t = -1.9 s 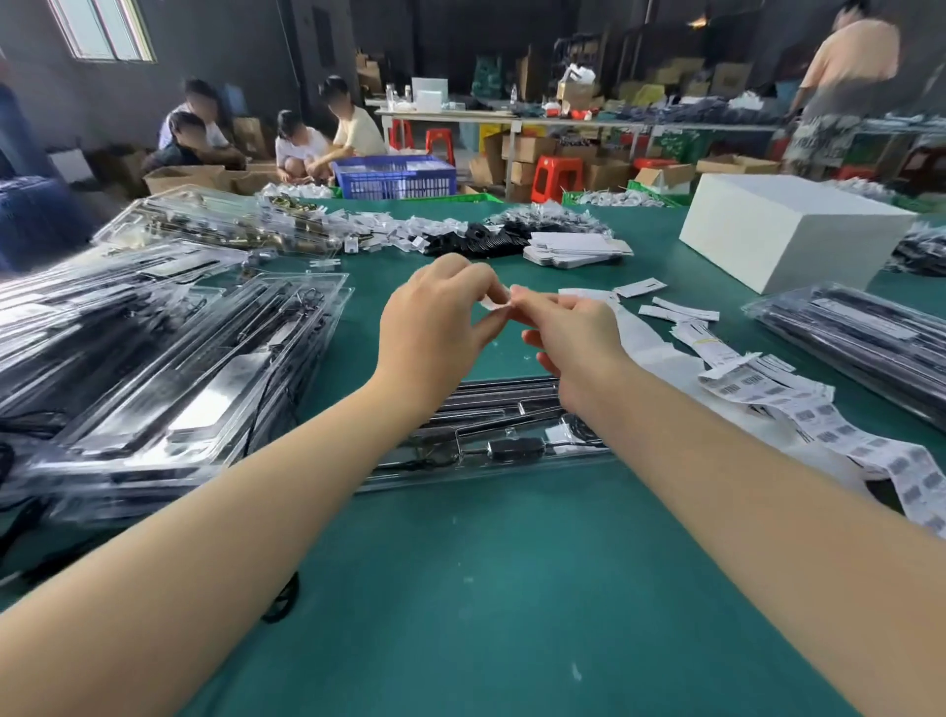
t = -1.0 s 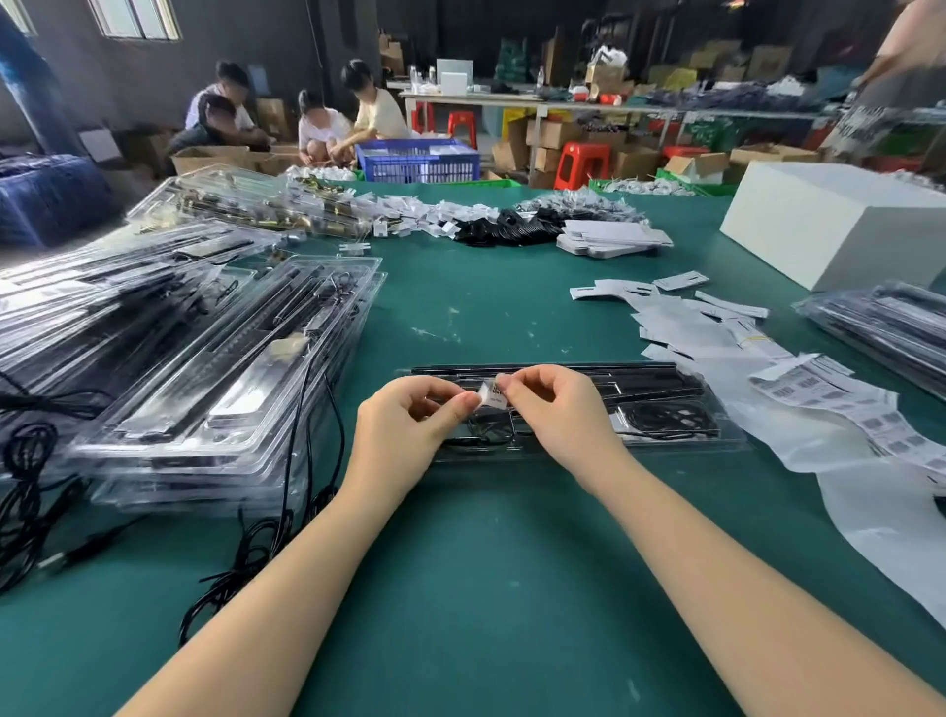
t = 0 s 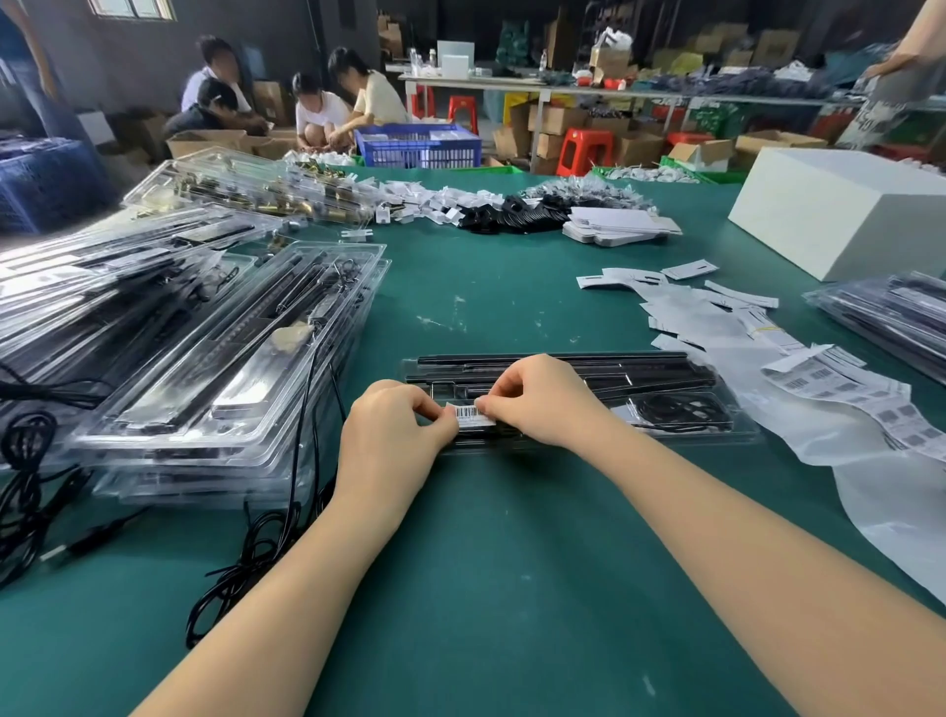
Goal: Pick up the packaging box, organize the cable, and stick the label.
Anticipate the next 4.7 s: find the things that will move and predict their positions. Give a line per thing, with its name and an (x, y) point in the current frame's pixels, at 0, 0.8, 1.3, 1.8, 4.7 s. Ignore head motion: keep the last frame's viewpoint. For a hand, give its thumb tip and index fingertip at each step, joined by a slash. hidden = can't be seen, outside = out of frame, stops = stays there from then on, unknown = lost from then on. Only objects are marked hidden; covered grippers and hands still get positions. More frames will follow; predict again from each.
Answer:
small white barcode sticker: (470, 417) (485, 414) (475, 407) (492, 320) hidden
clear plastic package with black lamp parts: (576, 399) (568, 396) (587, 388) (656, 319) outside
left hand: (449, 409)/(441, 423) (472, 422)/(505, 395) (466, 426)/(498, 386) (469, 397)/(458, 334) (511, 397)/(528, 374)
right hand: (476, 399)/(487, 414) (667, 410)/(708, 397) (725, 378)/(724, 380) (773, 324)/(744, 321) (623, 414)/(629, 370)

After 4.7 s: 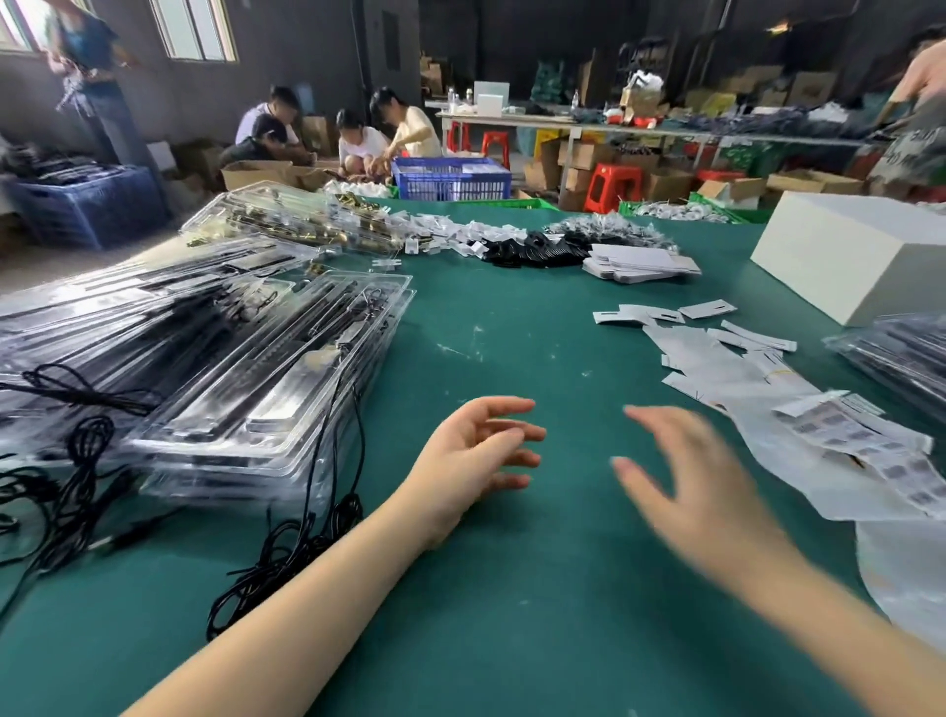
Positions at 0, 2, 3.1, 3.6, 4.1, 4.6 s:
clear plastic package with black lamp parts: (288, 355) (463, 321) (441, 344) (495, 410) stops
black USB cable: (333, 525) (393, 563) (659, 514) (712, 391) (607, 344) (623, 389)
left hand: (514, 427)/(531, 406) (460, 297)/(453, 324) (432, 338)/(420, 368) (495, 398)/(445, 347) (631, 365)/(630, 369) (566, 413)/(602, 344)
right hand: (620, 449)/(629, 407) (381, 654)/(339, 621) (564, 496)/(575, 530) (681, 370)/(669, 393) (621, 349)/(608, 390) (576, 417)/(584, 457)

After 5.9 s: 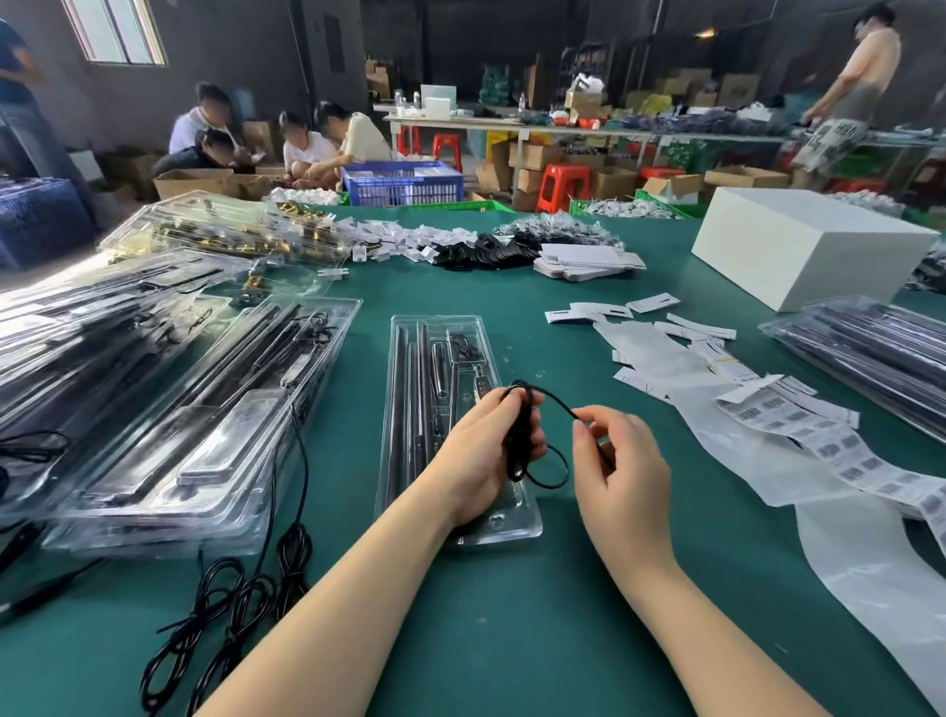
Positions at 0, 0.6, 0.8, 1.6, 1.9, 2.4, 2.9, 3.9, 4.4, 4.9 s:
black USB cable: (520, 432) (537, 426) (527, 429) (508, 434) (545, 435) (475, 412) (527, 407) (523, 378) (546, 390) (539, 396)
left hand: (521, 394)/(542, 402) (534, 393)/(554, 395) (540, 404)/(548, 408) (511, 387)/(521, 394) (554, 412)/(554, 423) (464, 355)/(475, 366) (554, 422)/(518, 419) (553, 330)/(540, 396) (524, 537)/(502, 506) (502, 519)/(470, 521)
right hand: (581, 428)/(572, 417) (563, 446)/(549, 409) (551, 454)/(533, 416) (587, 454)/(589, 435) (563, 423)/(565, 413) (528, 478)/(521, 469) (537, 442)/(527, 433) (536, 410)/(527, 415) (549, 415)/(527, 424) (544, 421)/(526, 429)

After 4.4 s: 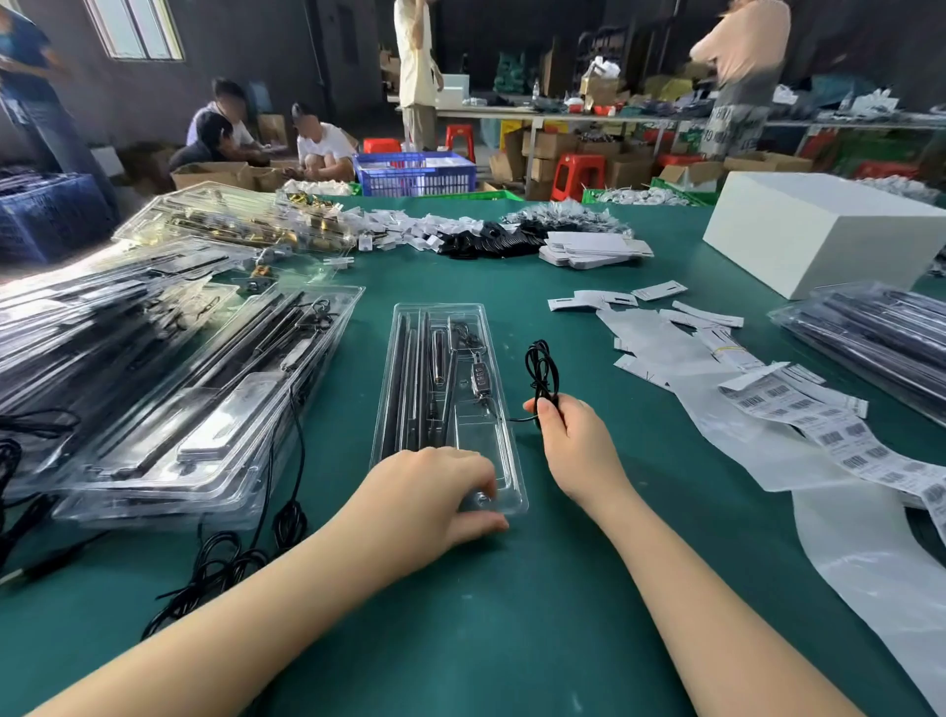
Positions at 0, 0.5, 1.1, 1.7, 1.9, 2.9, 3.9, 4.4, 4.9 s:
black USB cable: (542, 375) (535, 380) (526, 384) (508, 422) (513, 427) (479, 448) (477, 453) (476, 451) (473, 439)
left hand: (513, 517)/(494, 488) (492, 499)/(461, 501) (457, 463)/(434, 469) (432, 446)/(421, 475) (427, 440)/(414, 474) (451, 470)/(426, 497) (454, 483)/(448, 481) (464, 491)/(456, 483) (511, 484)/(478, 455)
right hand: (545, 400)/(524, 409) (539, 406)/(522, 414) (533, 408)/(522, 421) (544, 416)/(519, 397) (548, 418)/(521, 399) (486, 426)/(469, 424) (501, 448)/(498, 421) (491, 441)/(498, 444) (495, 431)/(506, 401)

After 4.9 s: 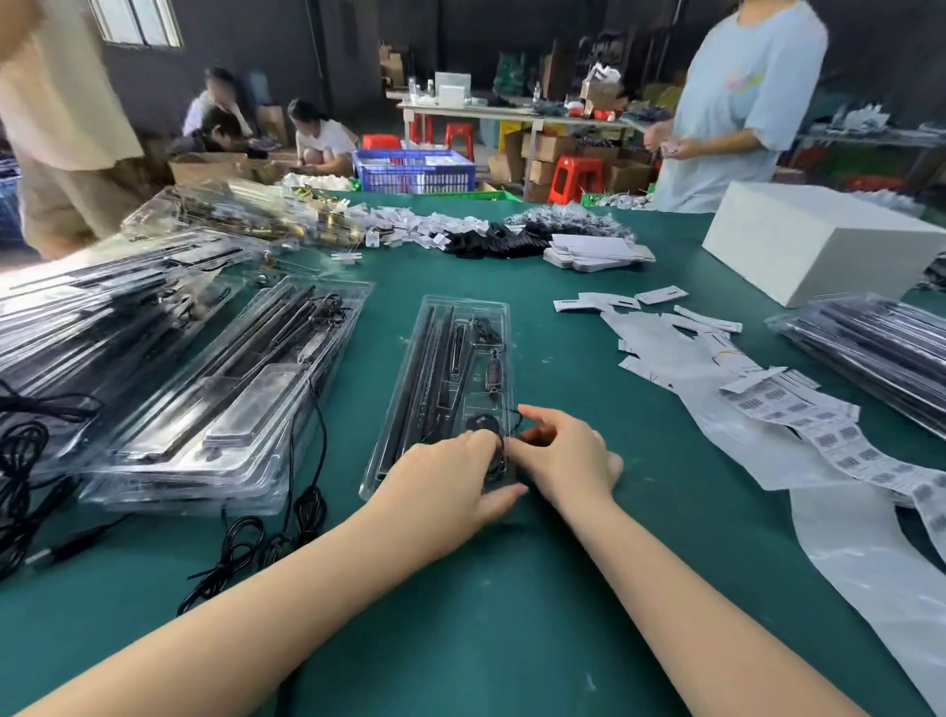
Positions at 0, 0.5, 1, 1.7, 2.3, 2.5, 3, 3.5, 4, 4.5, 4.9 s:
clear plastic package with black lamp parts: (452, 395) (459, 391) (470, 384) (462, 381) stops
small white folded paper card: hidden hidden hidden hidden (619, 411) (540, 459) (529, 431) (538, 421) (551, 443) (552, 442) (519, 423)
strip of barcode labels: (835, 439) (835, 439) (820, 430) (792, 441) (787, 434) stops
left hand: (524, 478)/(491, 450) (509, 519)/(488, 470) (517, 487)/(507, 426) (510, 493)/(483, 456) (499, 441)/(476, 457) (480, 457)/(462, 465) (482, 464)/(464, 468) (489, 472)/(473, 462) (491, 465)/(474, 468) (470, 482)/(472, 473) (471, 479)/(476, 474)
right hand: (507, 427)/(517, 398) (506, 442)/(492, 428) (816, 379)/(823, 363) (800, 408)/(815, 406) (618, 413)/(613, 410) (540, 468)/(537, 463) (524, 438)/(515, 431) (535, 432)/(524, 423) (549, 454)/(543, 456) (547, 448)/(539, 447) (514, 418)/(510, 418)

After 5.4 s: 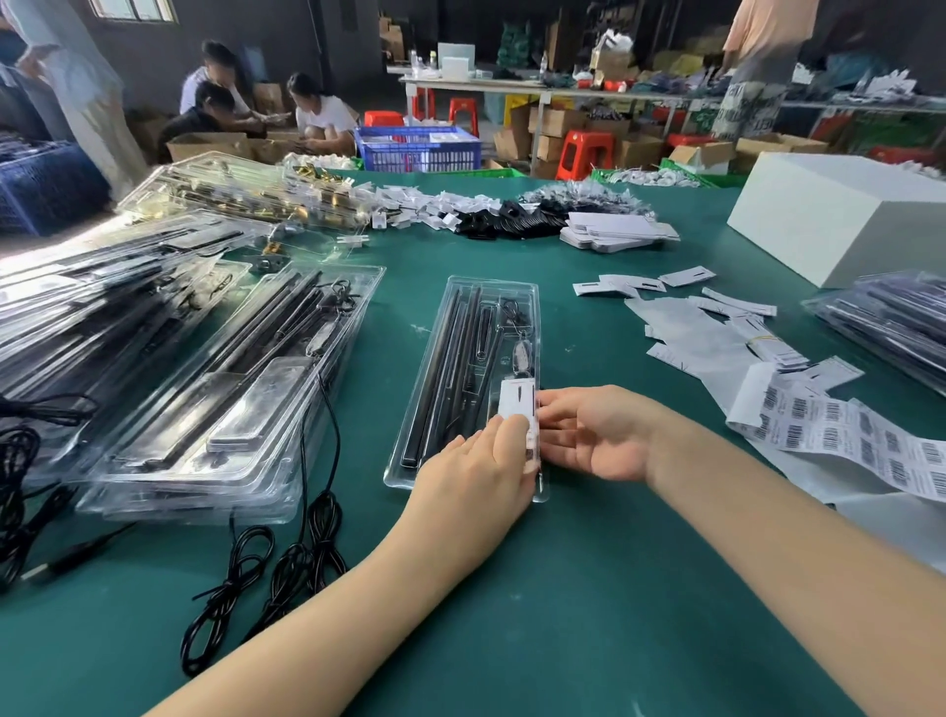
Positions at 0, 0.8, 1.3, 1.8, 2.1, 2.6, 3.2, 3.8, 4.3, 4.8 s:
clear plastic package with black lamp parts: (480, 380) (481, 378) (482, 379) (482, 379) (481, 377) (491, 374) (503, 354) (479, 341) (503, 350) (572, 276)
black USB cable: (522, 414) (538, 414) (533, 425) (533, 422) (538, 417) (547, 406) (560, 393) (548, 382) (566, 395) hidden
small white folded paper card: (517, 411) (514, 398) (513, 397) (513, 399) (514, 408) (533, 395) (564, 382) (552, 371) (569, 383) (648, 284)
left hand: (520, 465)/(512, 451) (486, 498)/(494, 471) (490, 492)/(494, 468) (521, 474)/(504, 458) (530, 503)/(510, 446) (581, 467)/(542, 468) (529, 410)/(521, 407) (518, 396)/(507, 385) (529, 409)/(521, 399) (561, 416)/(565, 399)
right hand: (531, 424)/(509, 405) (551, 414)/(555, 399) (549, 393)/(545, 376) (537, 415)/(520, 416) (550, 411)/(550, 424) (543, 399)/(538, 416) (578, 418)/(569, 437) (576, 436)/(590, 425) (580, 369)/(562, 375) (627, 244)/(591, 211)

